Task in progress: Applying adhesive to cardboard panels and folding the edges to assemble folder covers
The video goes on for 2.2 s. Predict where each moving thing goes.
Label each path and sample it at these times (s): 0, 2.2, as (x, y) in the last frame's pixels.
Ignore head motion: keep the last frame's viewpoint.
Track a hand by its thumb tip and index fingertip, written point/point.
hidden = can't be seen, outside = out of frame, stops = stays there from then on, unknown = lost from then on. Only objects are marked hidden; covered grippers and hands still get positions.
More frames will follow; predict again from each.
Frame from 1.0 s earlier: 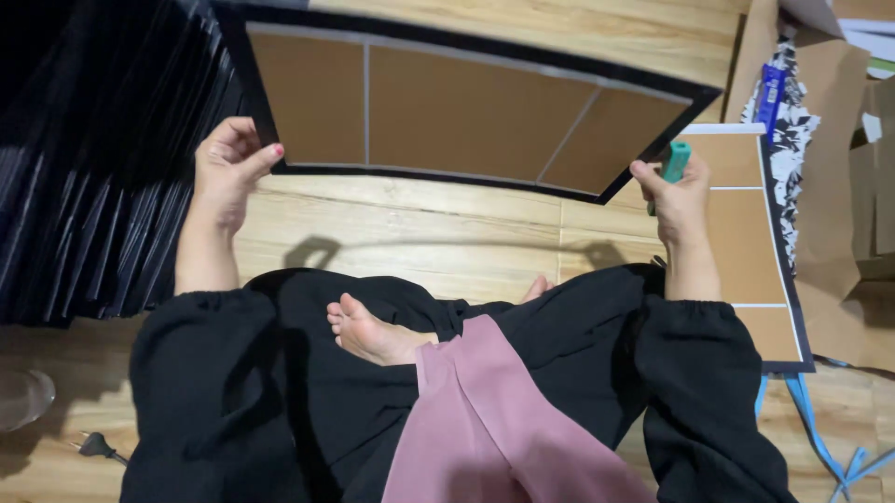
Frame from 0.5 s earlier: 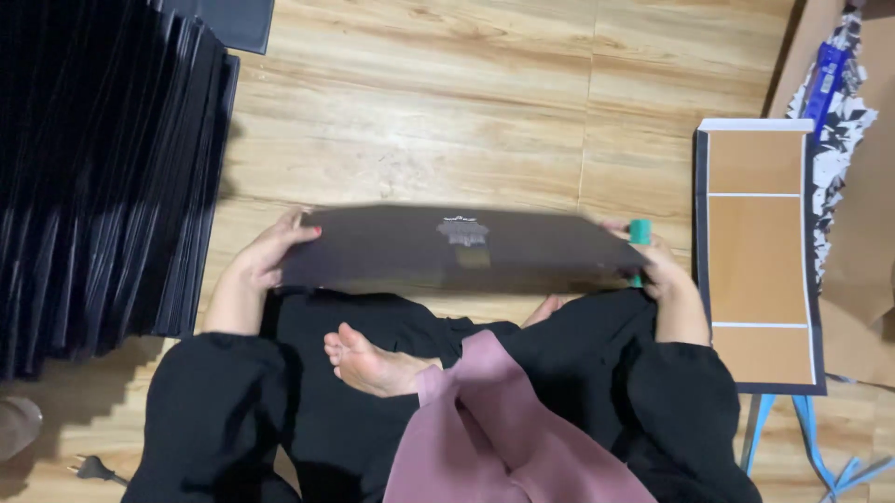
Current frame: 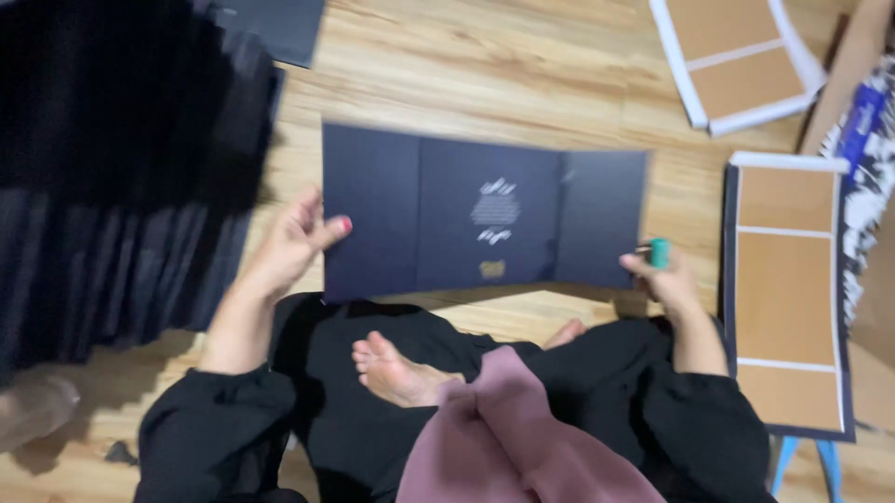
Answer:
dark navy folder cover: (487, 217) outside
small teal hand tool: (657, 254) (659, 150)
stack of white-edged cardboard panels: (730, 53) (657, 26)
left hand: (342, 223)/(333, 204) (57, 35)/(66, 40)
right hand: (622, 256)/(636, 252) (372, 359)/(355, 375)

